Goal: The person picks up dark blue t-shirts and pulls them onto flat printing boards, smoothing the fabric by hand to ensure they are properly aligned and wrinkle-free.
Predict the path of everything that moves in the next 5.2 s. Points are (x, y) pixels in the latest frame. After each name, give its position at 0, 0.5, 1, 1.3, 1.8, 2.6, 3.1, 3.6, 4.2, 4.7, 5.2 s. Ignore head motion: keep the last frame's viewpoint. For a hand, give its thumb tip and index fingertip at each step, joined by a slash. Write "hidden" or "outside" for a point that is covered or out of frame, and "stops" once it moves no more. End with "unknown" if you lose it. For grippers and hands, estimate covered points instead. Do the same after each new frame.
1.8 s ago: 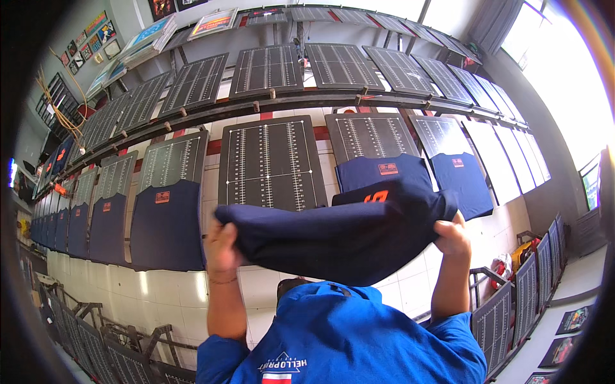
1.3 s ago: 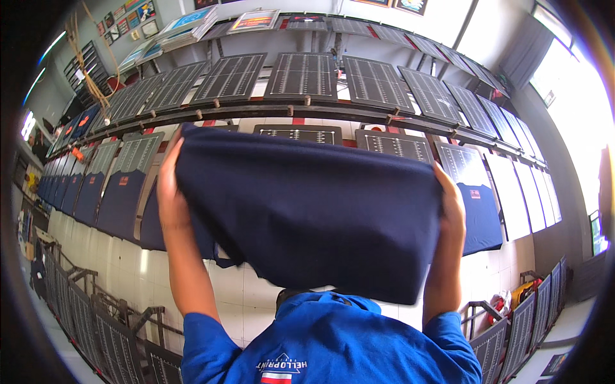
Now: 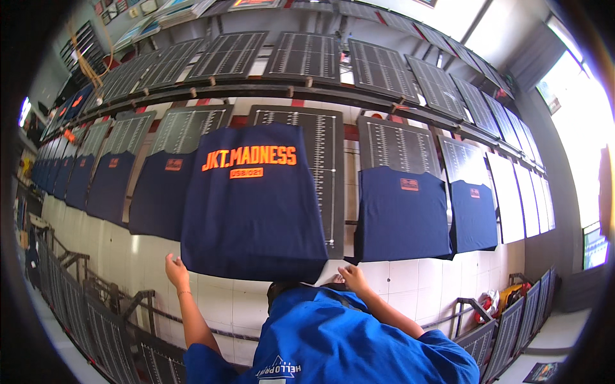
navy t-shirt with orange print: (255, 202) (267, 191) stops
navy t-shirt with orange print: (404, 215) (407, 216) (484, 242) (497, 275) (418, 262) (225, 137) (214, 189) (378, 169) (449, 197) (401, 209) (428, 208)
left hand: (181, 255)/(176, 250) (342, 210)/(343, 207) (443, 251)/(443, 253) (444, 266)/(444, 266) (288, 270)/(317, 215) (124, 88)/(122, 84) (102, 180)/(99, 167) (281, 65)/(280, 55) (330, 231)/(331, 223) (313, 273)/(308, 275) (316, 243)/(301, 240)
right hand: (338, 268)/(343, 273) (345, 270)/(348, 272) (524, 263)/(519, 240) (533, 294)/(532, 286) (493, 310)/(498, 285) (373, 59)/(366, 52) (461, 165)/(457, 144) (495, 141)/(493, 129) (483, 215)/(481, 205) (437, 249)/(435, 250) (434, 242)/(432, 245)

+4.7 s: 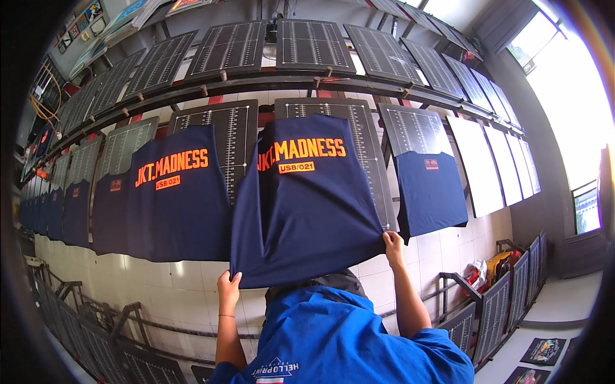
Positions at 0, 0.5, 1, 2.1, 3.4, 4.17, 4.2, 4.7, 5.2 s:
navy t-shirt with orange print: (307, 200) (324, 200) (344, 106) (313, 196) (317, 188) (427, 189) stops
navy t-shirt with orange print: (430, 192) (430, 192) (430, 192) (430, 192) (430, 192) (458, 202) (467, 201) (475, 217) (321, 124)
left hand: (239, 274)/(235, 276) (219, 247)/(214, 244) (143, 100)/(152, 96) (227, 225)/(225, 219) (232, 216)/(222, 214) (459, 201)/(462, 205) (468, 206)/(473, 211) (422, 202)/(431, 170) (197, 68)/(193, 64)
right hand: (384, 233)/(384, 234) (373, 228)/(374, 231) (450, 92)/(437, 95) (375, 213)/(381, 213) (409, 243)/(417, 242) (519, 199)/(507, 183) (526, 197)/(514, 180) (549, 255)/(548, 234) (453, 94)/(444, 94)

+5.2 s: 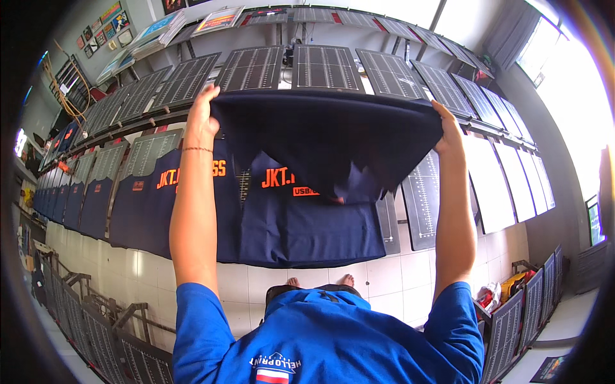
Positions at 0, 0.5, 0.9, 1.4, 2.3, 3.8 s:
navy t-shirt with orange print: (165, 206) (165, 206) (165, 206) (165, 206) (115, 193) (310, 208)
navy t-shirt with orange print: (327, 139) (316, 202) (311, 219) (306, 206) (306, 206) hidden
left hand: (220, 87)/(217, 83) (212, 236)/(206, 226) (249, 274)/(244, 274) (224, 283)/(218, 283) (121, 245)/(126, 248) (210, 248)/(210, 241)
right hand: (441, 104)/(432, 105) (437, 218)/(433, 216) (387, 256)/(387, 256) (388, 267)/(391, 270) (221, 210)/(228, 216) (415, 221)/(411, 218)

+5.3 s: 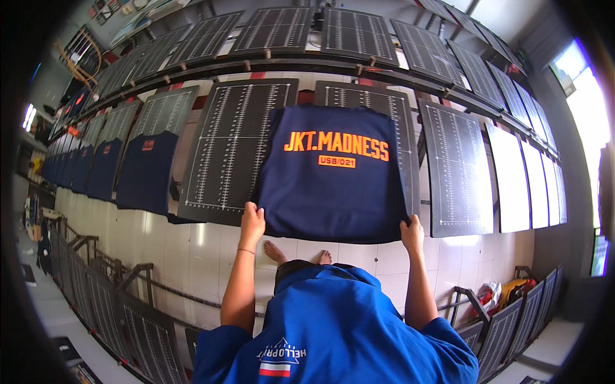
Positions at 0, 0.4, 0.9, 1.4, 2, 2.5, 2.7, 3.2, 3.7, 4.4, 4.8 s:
navy t-shirt with orange print: (334, 175) (334, 177) (339, 192) (333, 360) outside outside outside outside outside outside outside
left hand: (261, 209)/(255, 207) (259, 208)/(247, 206) (228, 162)/(232, 158) (405, 67)/(429, 83) unknown
right hand: (402, 223)/(409, 219) (401, 224)/(407, 223) (407, 241)/(399, 238) outside outside outside (239, 380)/(238, 377) (250, 351)/(250, 350) (254, 364)/(241, 363) outside outside

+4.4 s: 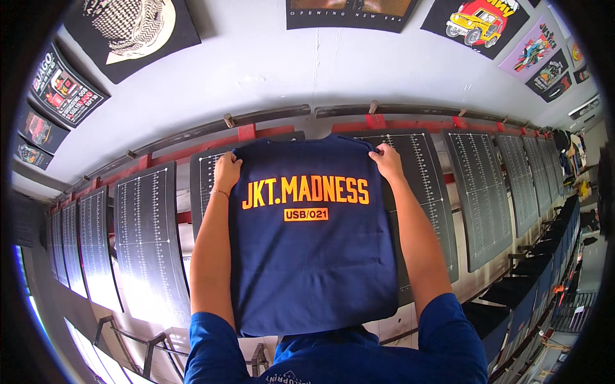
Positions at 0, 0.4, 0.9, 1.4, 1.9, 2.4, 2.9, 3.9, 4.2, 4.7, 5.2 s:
navy t-shirt with orange print: (312, 235) (309, 235) (310, 233) (308, 241) (309, 240) (308, 244) (315, 341) (539, 345) (555, 313) (580, 259) (582, 215)
left hand: (240, 160)/(232, 159) (229, 156)/(223, 153) (255, 161)/(247, 146) (225, 262)/(206, 260) (239, 256)/(224, 258) (235, 265)/(240, 264) (173, 320)/(175, 292) (563, 281)/(562, 259) (569, 246)/(565, 236) (580, 219)/(576, 219) (577, 188)/(574, 187)
right hand: (371, 153)/(379, 149) (371, 147)/(379, 148) (339, 151)/(342, 136) (394, 245)/(411, 238) (380, 252)/(382, 244) (385, 254)/(379, 254) (469, 320)/(462, 297) outside/(523, 381) (537, 364)/(538, 360) (571, 310)/(568, 311) (590, 235)/(589, 234)

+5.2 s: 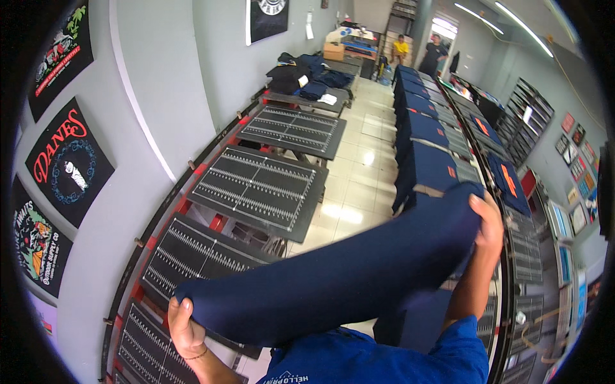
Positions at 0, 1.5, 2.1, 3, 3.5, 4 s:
navy t-shirt with orange print: (336, 283) (280, 142) (280, 142) hidden hidden hidden
navy t-shirt with orange label: (407, 383) (407, 383) (407, 383) outside hidden outside
left hand: (186, 299)/(194, 288) (275, 179)/(260, 170) (346, 209)/(347, 206) (396, 381)/(389, 383) outside (522, 345)/(520, 351)
right hand: (472, 200)/(465, 188) (351, 149)/(352, 147) (372, 304)/(371, 310) outside unknown

